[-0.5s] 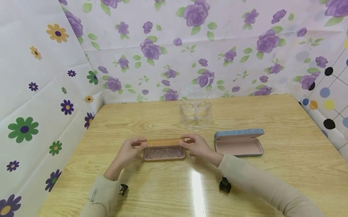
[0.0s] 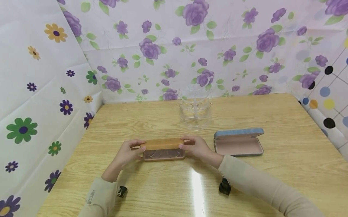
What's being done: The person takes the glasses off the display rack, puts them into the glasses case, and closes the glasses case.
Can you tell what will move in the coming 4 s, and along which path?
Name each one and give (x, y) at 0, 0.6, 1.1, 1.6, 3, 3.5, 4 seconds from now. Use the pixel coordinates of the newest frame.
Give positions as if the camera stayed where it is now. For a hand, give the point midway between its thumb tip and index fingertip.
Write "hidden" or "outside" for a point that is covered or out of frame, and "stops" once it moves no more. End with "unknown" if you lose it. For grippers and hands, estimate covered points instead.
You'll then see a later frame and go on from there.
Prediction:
left hand: (145, 145) (145, 149) (147, 141) (155, 127) (172, 103) (175, 101) (177, 102)
right hand: (177, 142) (179, 145) (183, 140) (193, 128) (211, 101) stops

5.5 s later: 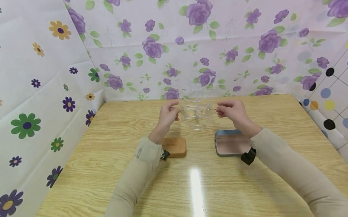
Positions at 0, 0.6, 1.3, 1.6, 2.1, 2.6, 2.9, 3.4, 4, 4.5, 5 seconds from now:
gold wire-frame glasses: (198, 112) (200, 118) (199, 125) (200, 127) (200, 129) (200, 129) (200, 129) stops
left hand: (177, 106) (179, 111) (177, 117) (177, 119) (177, 121) (177, 121) stops
right hand: (214, 105) (217, 109) (217, 118) (218, 121) (218, 122) (217, 124) (217, 125) stops

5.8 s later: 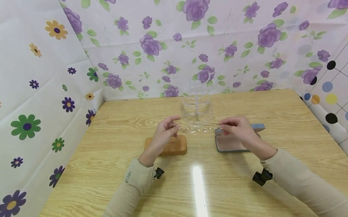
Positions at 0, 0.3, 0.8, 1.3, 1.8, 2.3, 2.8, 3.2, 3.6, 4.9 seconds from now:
gold wire-frame glasses: (200, 130) (200, 130) (200, 130) (200, 130) (200, 131) (200, 131) (200, 131) (202, 132) (208, 134) (234, 138)
left hand: (178, 122) (179, 122) (179, 123) (180, 124) (181, 125) (181, 126) (182, 127) (184, 129) (190, 132) (212, 137)
right hand: (217, 124) (217, 124) (218, 124) (218, 124) (218, 124) (218, 124) (218, 125) (220, 126) (225, 127) (248, 134)

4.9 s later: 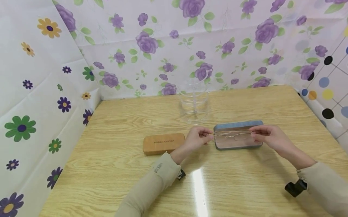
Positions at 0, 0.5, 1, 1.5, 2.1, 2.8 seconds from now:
left hand: (210, 135) (215, 137) (216, 140) (216, 138) (215, 124) (219, 127)
right hand: (246, 131) (251, 133) (252, 134) (252, 134) (256, 119) (253, 122)

